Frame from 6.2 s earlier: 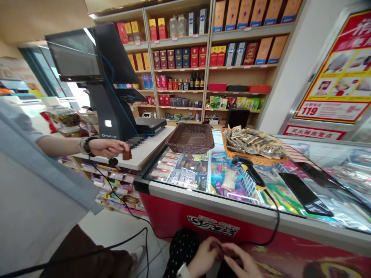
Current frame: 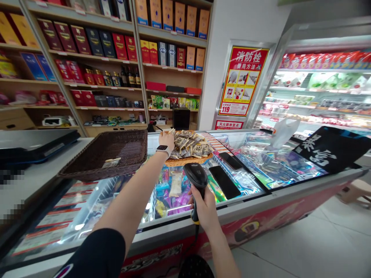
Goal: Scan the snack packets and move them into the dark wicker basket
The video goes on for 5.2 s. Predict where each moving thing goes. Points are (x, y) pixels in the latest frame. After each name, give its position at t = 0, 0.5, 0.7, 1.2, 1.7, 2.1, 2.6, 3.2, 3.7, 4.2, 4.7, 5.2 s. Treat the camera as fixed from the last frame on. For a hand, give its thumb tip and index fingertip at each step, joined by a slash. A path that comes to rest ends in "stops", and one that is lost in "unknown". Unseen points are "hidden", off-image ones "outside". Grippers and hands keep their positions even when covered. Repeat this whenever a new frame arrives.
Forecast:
black and yellow barcode scanner: (198, 184) (194, 186) (189, 188) (171, 206) (172, 205) (172, 206) (178, 202) (178, 203) (183, 198) (186, 191) (177, 211) (177, 211)
small clear and tan snack packet: hidden (164, 132) (153, 148) (154, 170) (156, 170) (156, 170) (127, 149) (121, 164) stops
small clear and tan snack packet: hidden hidden hidden hidden hidden hidden hidden hidden hidden (168, 142) (149, 182) (150, 179)
left hand: (173, 143)/(171, 136) (162, 138)/(162, 139) (158, 156)/(153, 153) (160, 178)/(157, 169) (157, 178)/(154, 165) (158, 178)/(154, 165) (129, 157)/(124, 149) (128, 159)/(124, 158) (170, 153)/(175, 149) (171, 148)/(175, 144) (147, 180)/(148, 177) (151, 185)/(149, 172)
right hand: (192, 186)/(190, 192) (188, 188)/(186, 194) (182, 191)/(181, 198) (163, 210)/(164, 213) (165, 210)/(165, 209) (163, 210)/(165, 213) (170, 206)/(171, 211) (171, 207)/(171, 211) (175, 202)/(174, 202) (178, 196)/(177, 196) (169, 216)/(169, 221) (169, 218)/(169, 225)

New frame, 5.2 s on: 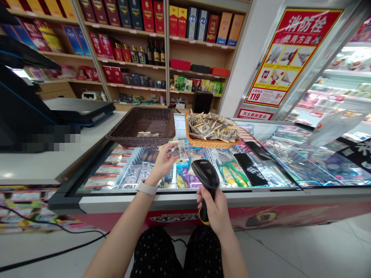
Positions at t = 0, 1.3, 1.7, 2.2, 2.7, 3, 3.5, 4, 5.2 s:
black and yellow barcode scanner: (207, 181) (196, 182) (192, 180) (173, 157) (186, 165) (196, 168) (224, 174) (215, 177) (190, 181)
small clear and tan snack packet: (180, 151) (179, 148) (178, 148) (148, 119) (155, 128) (159, 132) stops
small clear and tan snack packet: hidden hidden hidden hidden hidden hidden hidden (188, 141) (177, 149)
left hand: (180, 156)/(177, 145) (178, 152)/(175, 144) (177, 151)/(173, 143) (149, 121)/(146, 115) unknown
right hand: (201, 185)/(197, 191) (189, 185)/(187, 182) (185, 183)/(184, 182) (166, 163)/(165, 163) (179, 168)/(177, 172) (191, 171)/(187, 174) (219, 175)/(214, 173) (210, 179)/(204, 181) (185, 184)/(182, 185)

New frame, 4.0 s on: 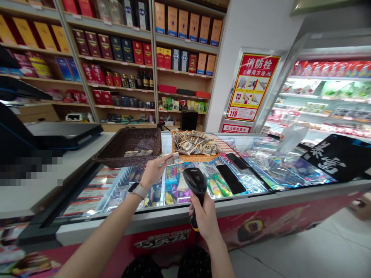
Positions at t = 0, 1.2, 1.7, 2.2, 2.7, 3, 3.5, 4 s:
black and yellow barcode scanner: (197, 188) (176, 196) (175, 192) (174, 185) (181, 183) (202, 189) (199, 187) (180, 202)
small clear and tan snack packet: (173, 158) (163, 166) (156, 155) (151, 153) (148, 152) stops
small clear and tan snack packet: hidden hidden hidden hidden hidden hidden (177, 145) (162, 172)
left hand: (167, 161)/(172, 154) (162, 168)/(161, 159) (153, 156)/(151, 147) unknown
right hand: (192, 191)/(188, 194) (170, 199)/(169, 201) (168, 197)/(167, 201) (167, 189)/(165, 191) (176, 187)/(173, 188) (196, 190)/(192, 193) (194, 190)/(190, 192) (176, 205)/(173, 206)

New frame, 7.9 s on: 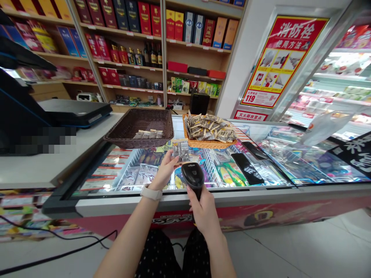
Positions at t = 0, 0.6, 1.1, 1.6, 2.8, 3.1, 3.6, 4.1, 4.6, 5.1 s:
black and yellow barcode scanner: (194, 183) (193, 184) (193, 180) (182, 177) (221, 178) (221, 177) (213, 181) (196, 188) (194, 187) (192, 183)
small clear and tan snack packet: (180, 150) (180, 150) (152, 142) (127, 135) stops
small clear and tan snack packet: hidden hidden hidden hidden hidden (201, 129) (184, 147) (181, 154) stops
right hand: (188, 186)/(187, 181) (188, 188)/(185, 184) (186, 187)/(181, 189) (176, 182)/(172, 182) (217, 179)/(211, 180) (217, 179)/(211, 180) (208, 185)/(203, 190) (191, 193)/(188, 189) (190, 191)/(187, 187) (187, 187)/(186, 183)

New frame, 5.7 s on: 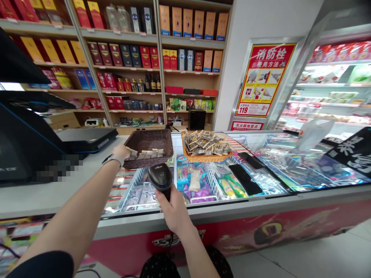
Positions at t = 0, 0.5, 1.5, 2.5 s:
black and yellow barcode scanner: (163, 185) (204, 183) (218, 191) (209, 193)
small clear and tan snack packet: hidden hidden (194, 147) (182, 164)
right hand: (157, 191)/(155, 189) (199, 187)/(196, 187) (214, 193)/(209, 194) (203, 197)/(201, 200)

